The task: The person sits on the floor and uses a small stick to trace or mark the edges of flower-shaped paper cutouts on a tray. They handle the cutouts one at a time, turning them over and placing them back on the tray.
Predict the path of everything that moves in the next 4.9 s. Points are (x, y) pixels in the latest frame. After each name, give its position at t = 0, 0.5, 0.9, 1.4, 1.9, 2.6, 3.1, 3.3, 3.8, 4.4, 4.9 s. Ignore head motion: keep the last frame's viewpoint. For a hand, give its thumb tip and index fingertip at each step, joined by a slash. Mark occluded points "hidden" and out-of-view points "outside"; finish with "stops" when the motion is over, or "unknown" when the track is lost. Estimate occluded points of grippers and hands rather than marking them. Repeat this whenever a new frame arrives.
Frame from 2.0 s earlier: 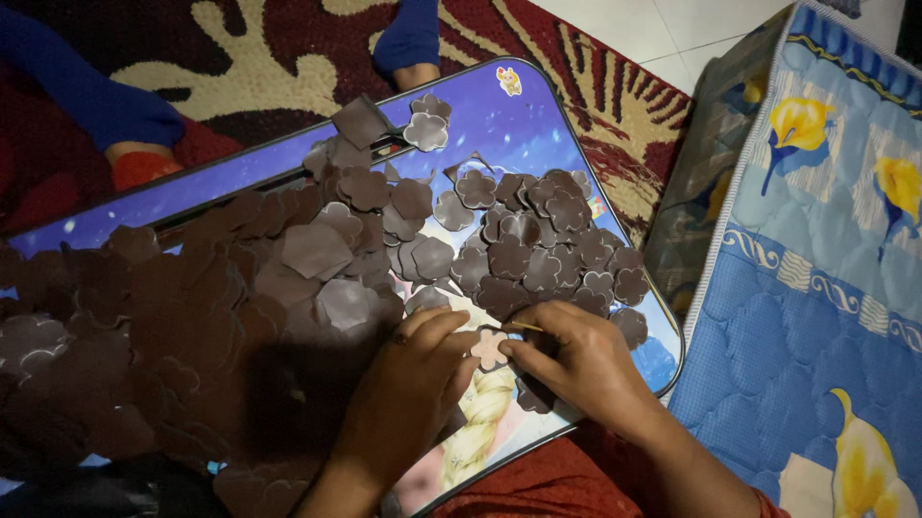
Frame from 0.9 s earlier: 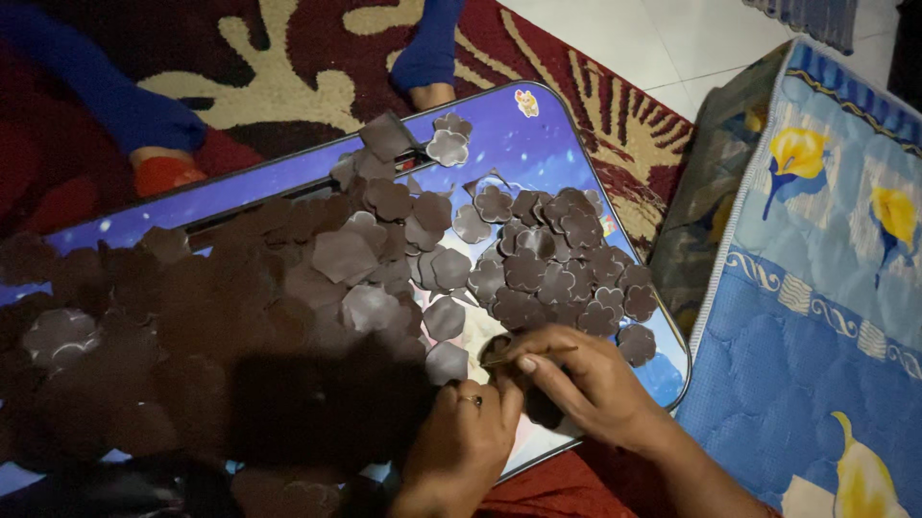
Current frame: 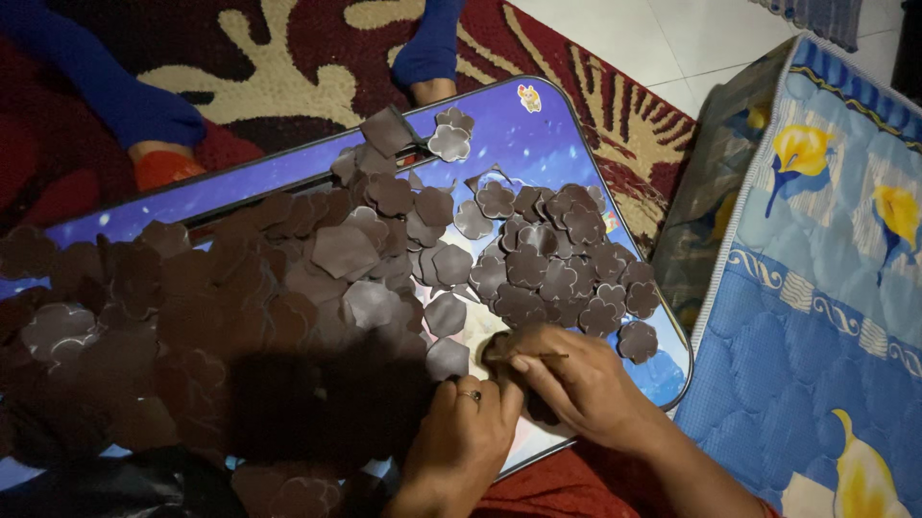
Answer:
thin wooden stick: (530, 358) (536, 347) (540, 340) (542, 341) (552, 347) (557, 353) (556, 354) (556, 356) (550, 355) (560, 354) (559, 374)
left hand: (498, 406)/(498, 402) (498, 402)/(502, 370) (495, 402)/(499, 365) (493, 407)/(497, 362) (493, 403)/(498, 364) (493, 405)/(497, 367) (493, 405)/(500, 357) (490, 405)/(500, 353) stops
right hand: (519, 364)/(513, 352) (532, 351)/(522, 344) (534, 343)/(523, 334) (535, 343)/(527, 332) (544, 353)/(534, 338) (551, 355)/(541, 342) (548, 355)/(542, 342) (551, 360)/(547, 345) (544, 361)/(538, 344) (553, 359)/(551, 344) (550, 377)/(546, 359)

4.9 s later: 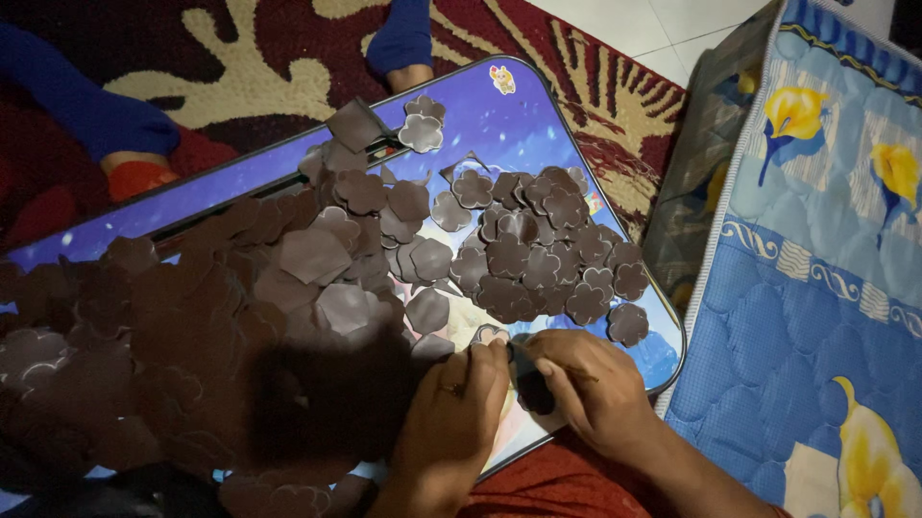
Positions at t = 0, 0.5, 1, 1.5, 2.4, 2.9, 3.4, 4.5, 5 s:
thin wooden stick: (552, 361) (553, 359) (550, 363) (550, 357) (557, 338) (561, 337) (553, 357) (560, 357) (556, 346)
left hand: (491, 381)/(496, 339) (491, 389)/(497, 342) (495, 382)/(498, 341) (490, 387)/(498, 341) (488, 387)/(494, 339) (488, 388)/(496, 338) (486, 396)/(496, 340) (486, 399)/(496, 342) (480, 379)/(496, 339)
right hand: (543, 364)/(539, 347) (545, 360)/(541, 343) (543, 367)/(541, 350) (546, 359)/(537, 348) (551, 339)/(543, 336) (557, 337)/(546, 333) (547, 358)/(538, 347) (550, 358)/(542, 347) (553, 345)/(537, 352)

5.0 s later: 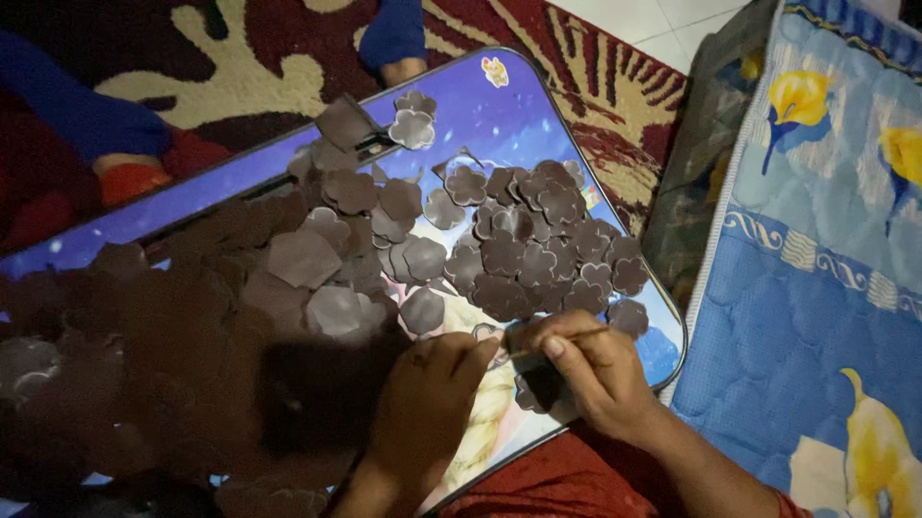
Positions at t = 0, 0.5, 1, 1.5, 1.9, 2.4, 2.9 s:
thin wooden stick: (556, 342) (540, 353) (535, 365) (536, 365) (539, 349) (522, 355) (523, 351)
left hand: (479, 377)/(494, 337) (478, 374)/(491, 341) (477, 380)/(490, 340) (477, 380)/(488, 344) (476, 376)/(484, 345) (475, 370)/(477, 352) (474, 372)/(476, 348)
right hand: (553, 341)/(537, 348) (537, 353)/(526, 349) (525, 367)/(520, 361) (526, 367)/(521, 360) (533, 351)/(521, 344) (514, 361)/(507, 349) (512, 354)/(509, 347)

